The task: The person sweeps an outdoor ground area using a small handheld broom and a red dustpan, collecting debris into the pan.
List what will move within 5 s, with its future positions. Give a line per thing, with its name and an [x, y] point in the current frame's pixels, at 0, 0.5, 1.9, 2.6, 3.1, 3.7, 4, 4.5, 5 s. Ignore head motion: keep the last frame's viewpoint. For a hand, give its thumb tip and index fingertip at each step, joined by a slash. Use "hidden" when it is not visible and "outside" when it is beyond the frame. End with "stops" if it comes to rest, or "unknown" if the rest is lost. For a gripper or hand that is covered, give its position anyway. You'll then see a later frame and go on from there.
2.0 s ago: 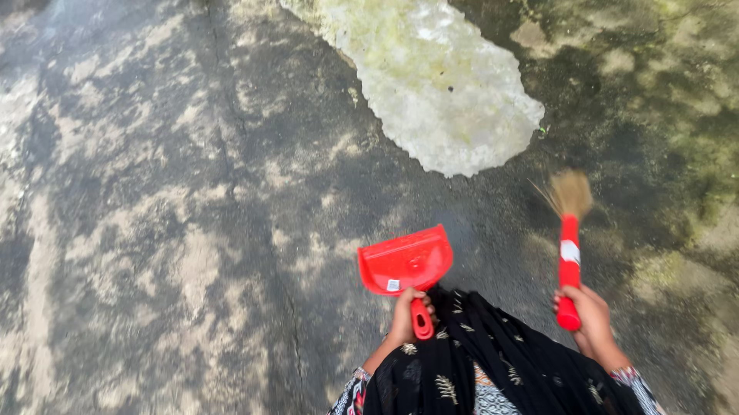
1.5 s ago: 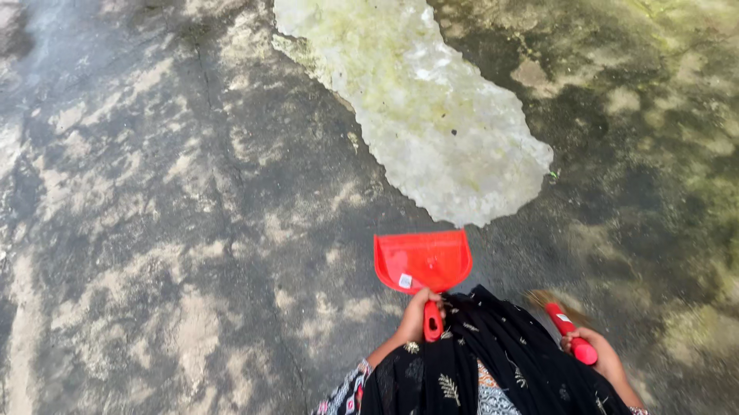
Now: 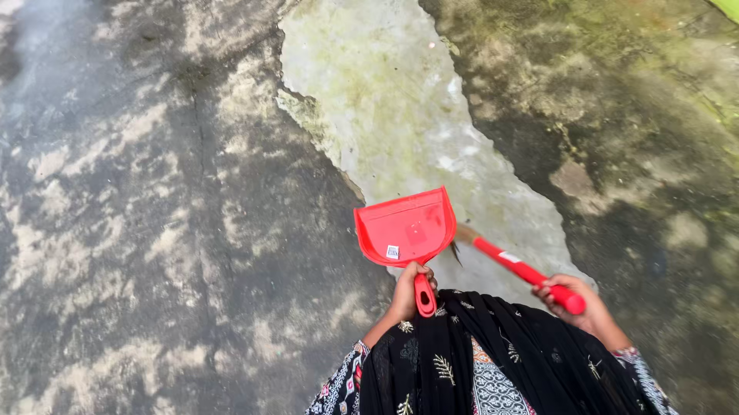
red plastic dustpan: [406, 233] [381, 193] [327, 49] outside outside outside outside outside outside
small straw broom with red handle: [510, 261] [537, 198] [433, 65] outside outside outside outside outside outside
left hand: [422, 268]/[425, 276] [395, 219]/[398, 228] [337, 67]/[340, 73] outside/[330, 2] outside outside outside outside outside
right hand: [545, 285]/[531, 290] [529, 217]/[530, 218] [429, 66]/[428, 71] outside outside outside outside outside outside

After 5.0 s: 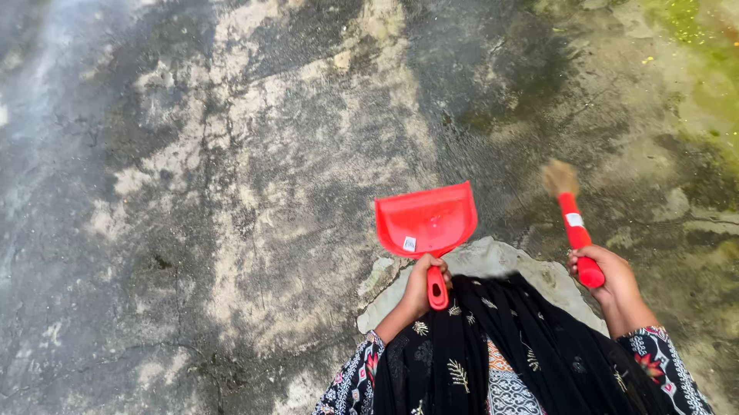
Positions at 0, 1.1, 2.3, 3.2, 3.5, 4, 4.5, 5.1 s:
red plastic dustpan: [426, 224] [359, 75] outside outside outside outside outside outside
small straw broom with red handle: [574, 221] [445, 20] outside outside outside outside outside outside
left hand: [437, 259]/[440, 269] [376, 100]/[380, 108] outside outside outside outside outside outside
right hand: [577, 253]/[570, 249] [462, 63]/[464, 52] outside outside outside outside outside outside

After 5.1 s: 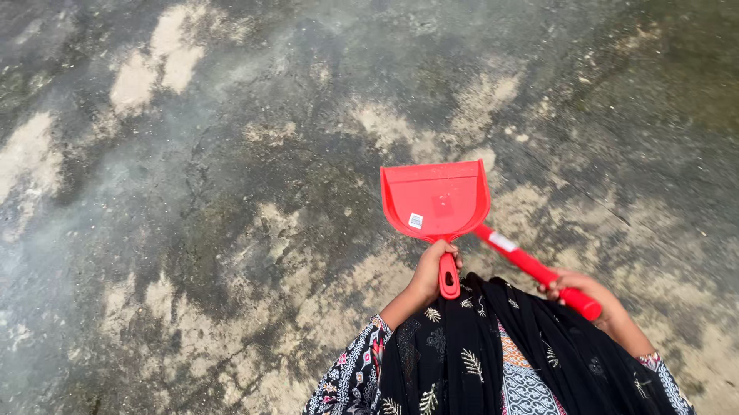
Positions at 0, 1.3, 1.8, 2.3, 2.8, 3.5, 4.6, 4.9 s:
red plastic dustpan: [436, 203] [293, 92] [236, 51] [213, 8] outside outside outside outside
small straw broom with red handle: [508, 246] [371, 48] [366, 45] outside outside outside outside outside
left hand: [448, 246]/[453, 253] [315, 101]/[323, 106] [254, 57]/[262, 61] [229, 15]/[237, 18] outside outside outside outside
right hand: [550, 285]/[530, 269] [407, 64]/[398, 61] [381, 54]/[380, 57] outside outside outside outside outside

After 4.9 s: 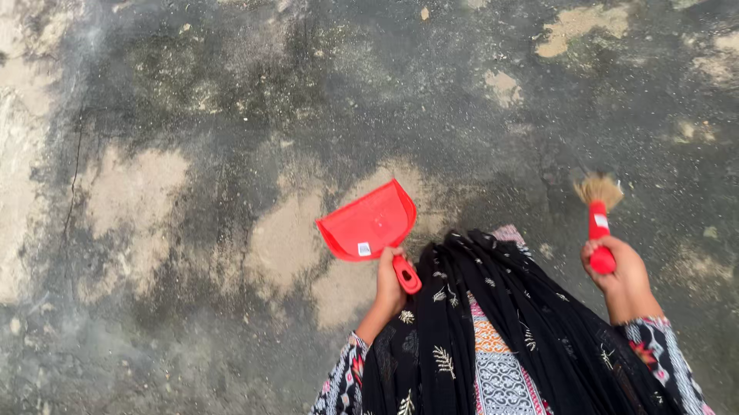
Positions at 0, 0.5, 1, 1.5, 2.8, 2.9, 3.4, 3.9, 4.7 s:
red plastic dustpan: [368, 224] [351, 153] [373, 68] outside outside outside outside outside outside
small straw broom with red handle: [599, 222] [520, 143] outside outside outside outside outside outside outside
left hand: [396, 249]/[399, 257] [368, 167]/[373, 175] [388, 62]/[391, 71] outside outside outside outside outside outside
right hand: [596, 236]/[592, 235] [526, 156]/[523, 157] [485, 38]/[486, 15] outside outside outside outside outside outside

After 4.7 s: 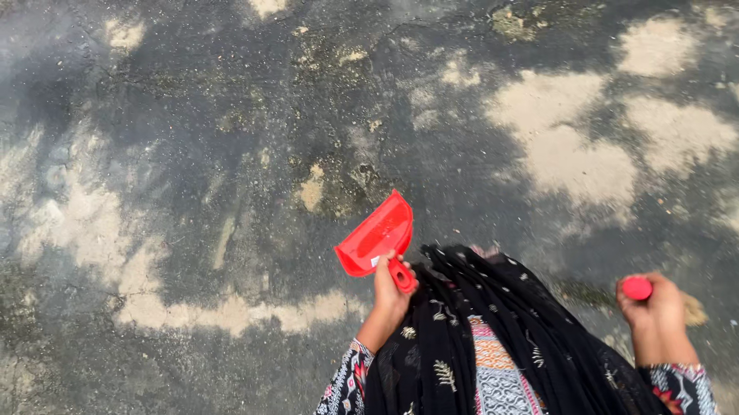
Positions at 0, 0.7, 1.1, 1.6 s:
red plastic dustpan: [376, 237] [332, 108] [298, 45] outside
small straw broom with red handle: [652, 295] [399, 54] [419, 13] outside
left hand: [389, 253]/[398, 260] [362, 125]/[371, 132] [315, 55]/[322, 60] outside
right hand: [639, 266]/[639, 265] [456, 71]/[439, 72] [458, 24]/[447, 27] [429, 4]/[431, 6]

